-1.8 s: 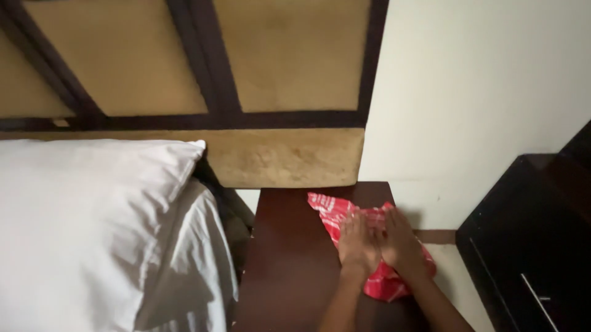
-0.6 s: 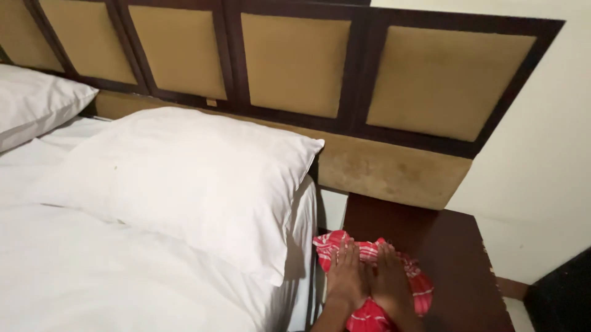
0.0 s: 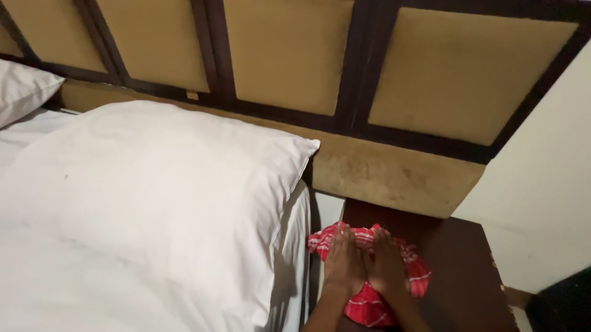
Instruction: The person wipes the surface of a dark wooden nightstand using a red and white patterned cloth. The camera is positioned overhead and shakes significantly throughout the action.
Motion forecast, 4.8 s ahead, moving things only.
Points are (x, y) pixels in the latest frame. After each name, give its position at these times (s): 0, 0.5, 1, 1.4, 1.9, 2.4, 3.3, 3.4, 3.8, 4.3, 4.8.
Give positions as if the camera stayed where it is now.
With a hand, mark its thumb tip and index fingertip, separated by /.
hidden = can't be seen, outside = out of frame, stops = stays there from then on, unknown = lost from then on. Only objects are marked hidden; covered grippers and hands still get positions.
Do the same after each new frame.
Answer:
red and white patterned cloth: (369, 267) (373, 239) (377, 251) (379, 286) (369, 305) (387, 316) outside outside (469, 291) (465, 260) (453, 273)
left hand: (363, 250)/(350, 229) (367, 224)/(358, 211) (368, 238)/(357, 217) (368, 271)/(353, 247) (360, 290)/(343, 263) (385, 306)/(369, 276) (472, 325)/(450, 289) (472, 322)/(454, 286) (467, 275)/(450, 249) (462, 257)/(451, 226) (450, 265)/(436, 241)
right hand: (365, 249)/(375, 231) (368, 223)/(378, 206) (369, 239)/(379, 221) (369, 269)/(383, 250) (360, 284)/(372, 264) (386, 298)/(397, 279) (472, 327)/(488, 303) (473, 324)/(491, 300) (468, 274)/(483, 254) (463, 242)/(482, 228) (452, 265)/(469, 246)

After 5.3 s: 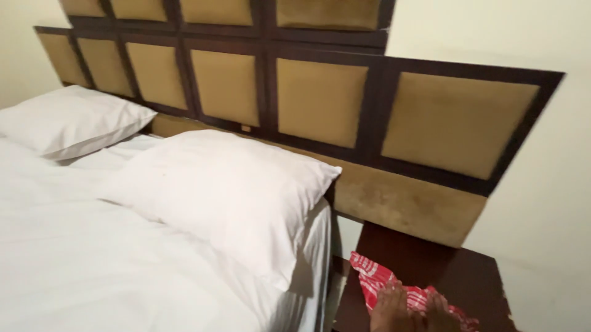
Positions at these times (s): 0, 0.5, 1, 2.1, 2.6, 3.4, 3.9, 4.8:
red and white patterned cloth: (409, 304) (375, 292) (381, 289) (392, 274) (385, 311) (372, 331) outside (469, 331)
left hand: (414, 308)/(403, 285) (369, 289)/(362, 267) (375, 274)/(363, 252) (379, 257)/(372, 237) (369, 290)/(362, 267) (357, 311)/(350, 284) (386, 319)/(377, 291) (464, 311)/(450, 284)
right hand: (415, 308)/(429, 289) (375, 286)/(387, 270) (378, 274)/(390, 257) (383, 256)/(397, 243) (373, 291)/(389, 274) (361, 309)/(376, 290) (391, 317)/(406, 296) (465, 313)/(485, 294)

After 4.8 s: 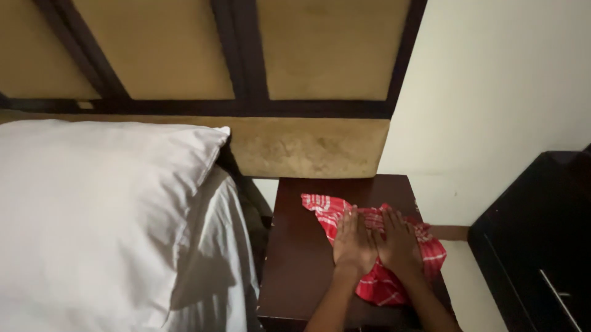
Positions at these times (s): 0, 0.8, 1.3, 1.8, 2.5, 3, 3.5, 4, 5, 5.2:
red and white patterned cloth: (379, 244) (388, 232) (382, 268) (334, 285) (302, 271) (305, 242) (307, 218) (316, 252) (331, 284) (342, 279)
left hand: (372, 231)/(357, 211) (382, 218)/(370, 199) (375, 256)/(365, 232) (331, 277)/(316, 253) (292, 257)/(274, 238) (292, 228)/(283, 209) (296, 204)/(284, 188) (299, 240)/(290, 220) (323, 283)/(313, 253) (335, 280)/(325, 248)
right hand: (374, 230)/(386, 208) (384, 216)/(397, 197) (379, 259)/(392, 235) (332, 276)/(345, 252) (298, 256)/(306, 233) (299, 226)/(306, 205) (298, 204)/(312, 185) (306, 240)/(322, 217) (327, 276)/(340, 250) (340, 270)/(354, 244)

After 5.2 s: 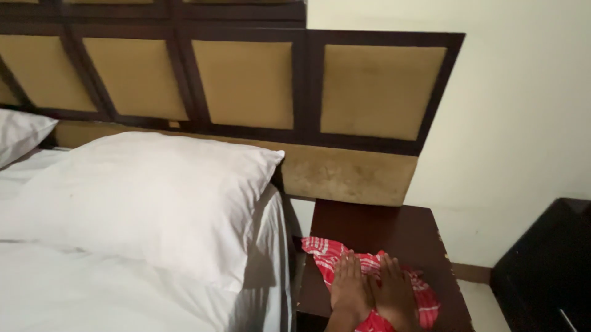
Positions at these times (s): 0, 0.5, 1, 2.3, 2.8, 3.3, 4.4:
red and white patterned cloth: (371, 283) (384, 266) (386, 241) (391, 294) (407, 308) (416, 294) (411, 239)
left hand: (365, 283)/(356, 255) (378, 252)/(365, 233) (378, 227)/(368, 210) (386, 280)/(374, 256) (402, 296)/(386, 274) (414, 279)/(400, 258) (408, 229)/(395, 210)
right hand: (369, 275)/(383, 253) (380, 253)/(394, 235) (380, 228)/(395, 212) (386, 280)/(403, 260) (402, 297)/(418, 274) (413, 277)/(427, 257) (410, 224)/(421, 208)

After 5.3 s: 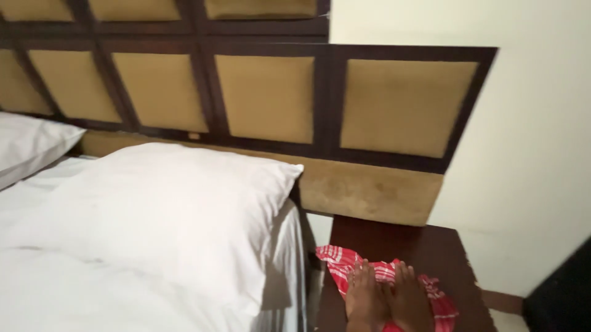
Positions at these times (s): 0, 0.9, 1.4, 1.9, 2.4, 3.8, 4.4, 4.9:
red and white patterned cloth: (388, 292) (362, 268) (363, 261) (364, 272) (368, 291) (375, 247) (381, 273) (391, 306)
left hand: (383, 285)/(369, 264) (352, 258)/(336, 243) (357, 245)/(338, 234) (361, 262)/(341, 243) (359, 283)/(345, 262) (370, 235)/(357, 216) (374, 258)/(363, 240) (384, 292)/(370, 268)
right hand: (385, 283)/(398, 262) (357, 258)/(364, 241) (360, 254)/(367, 234) (367, 268)/(374, 246) (363, 283)/(374, 263) (371, 235)/(384, 220) (379, 259)/(392, 242) (387, 292)/(401, 270)

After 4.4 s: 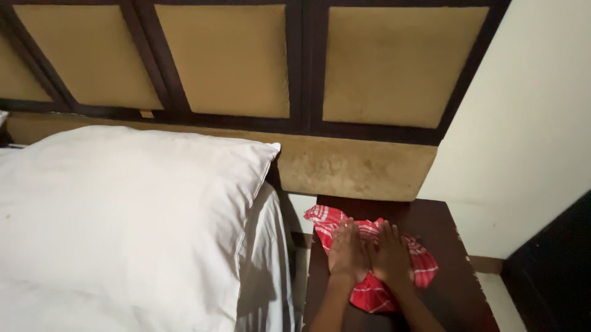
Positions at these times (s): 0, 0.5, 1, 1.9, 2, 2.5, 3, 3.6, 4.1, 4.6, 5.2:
red and white patterned cloth: (372, 255) (383, 290) (392, 300) (416, 261) (419, 256) (427, 238) (431, 256) (450, 303) (447, 302) (433, 278) (428, 249)
left hand: (365, 241)/(353, 222) (377, 276)/(362, 252) (385, 289)/(374, 265) (412, 247)/(397, 224) (413, 241)/(399, 220) (421, 224)/(407, 205) (425, 243)/(411, 222) (442, 290)/(427, 264) (441, 294)/(424, 267) (428, 269)/(413, 246) (426, 236)/(413, 217)
right hand: (370, 241)/(382, 223) (379, 275)/(392, 252) (388, 285)/(402, 262) (411, 246)/(424, 224) (413, 239)/(426, 220) (421, 224)/(433, 206) (428, 242)/(440, 221) (443, 296)/(444, 280) (445, 299)/(445, 284) (436, 275)/(435, 260) (426, 237)/(439, 215)

